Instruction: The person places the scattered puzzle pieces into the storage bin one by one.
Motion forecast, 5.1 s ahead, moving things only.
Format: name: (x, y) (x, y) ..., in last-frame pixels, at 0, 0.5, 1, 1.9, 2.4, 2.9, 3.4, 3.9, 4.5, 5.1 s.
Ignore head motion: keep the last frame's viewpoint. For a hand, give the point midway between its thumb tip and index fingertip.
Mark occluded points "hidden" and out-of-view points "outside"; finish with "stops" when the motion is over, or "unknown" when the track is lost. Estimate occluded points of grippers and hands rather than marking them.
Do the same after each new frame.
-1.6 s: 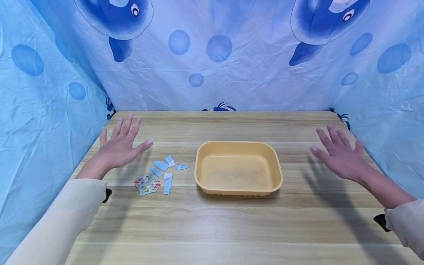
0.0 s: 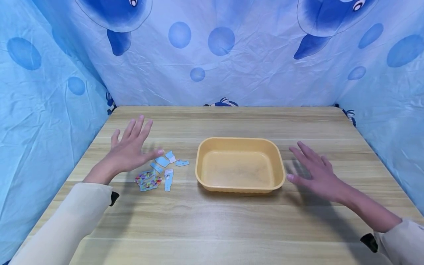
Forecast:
right hand: (288, 161) (281, 170) unknown

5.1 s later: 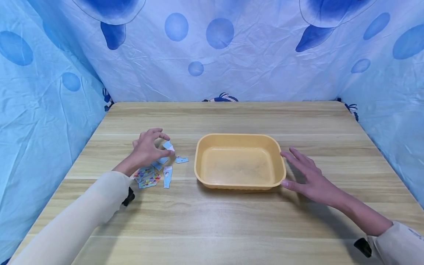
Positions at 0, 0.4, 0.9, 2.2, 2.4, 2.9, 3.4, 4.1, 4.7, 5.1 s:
blue and pink puzzle piece: (169, 146) (174, 142) (186, 140) (217, 143) (218, 144) (218, 146) (219, 148) (220, 158) stops
left hand: (165, 147) (171, 141) (184, 140) (216, 145) (218, 146) (218, 147) (218, 149) (218, 151) (218, 146) (214, 144)

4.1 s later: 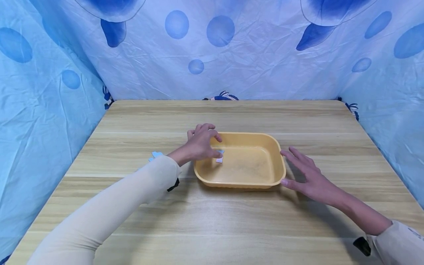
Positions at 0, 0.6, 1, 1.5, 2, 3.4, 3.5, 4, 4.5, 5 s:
left hand: (218, 149) (218, 144) (214, 143) (204, 142) (193, 144) (173, 152) (171, 153) (168, 159) (170, 158) (175, 158)

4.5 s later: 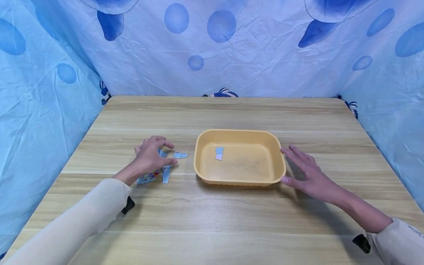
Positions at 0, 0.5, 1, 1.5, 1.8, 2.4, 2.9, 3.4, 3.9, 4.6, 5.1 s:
small blue puzzle piece with dark marks: (180, 155) (180, 155) (180, 155) (180, 155) (181, 157) (184, 158) (186, 156) (186, 151) (189, 146) (206, 141) (219, 138)
left hand: (169, 155) (174, 155) (176, 154) (177, 156) (177, 158) (177, 159) (177, 158) (178, 152) (181, 147) (199, 142) (211, 139)

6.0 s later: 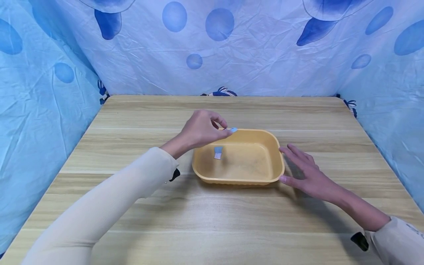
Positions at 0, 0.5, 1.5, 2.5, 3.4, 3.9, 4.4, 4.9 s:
small blue puzzle piece with dark marks: (233, 130) (240, 131) (249, 138) (236, 155) stops
left hand: (225, 132) (233, 132) (241, 140) (229, 149) (236, 147) (231, 150) (218, 148) (209, 149)

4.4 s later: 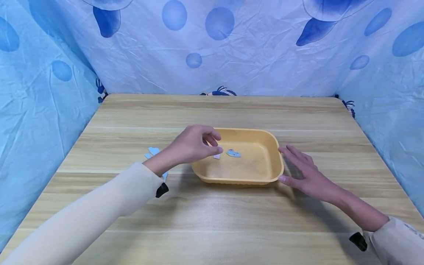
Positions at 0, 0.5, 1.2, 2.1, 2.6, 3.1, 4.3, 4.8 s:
left hand: (218, 148) (208, 149) (185, 145) (162, 144) (152, 145) (151, 151) (149, 154) (148, 154)

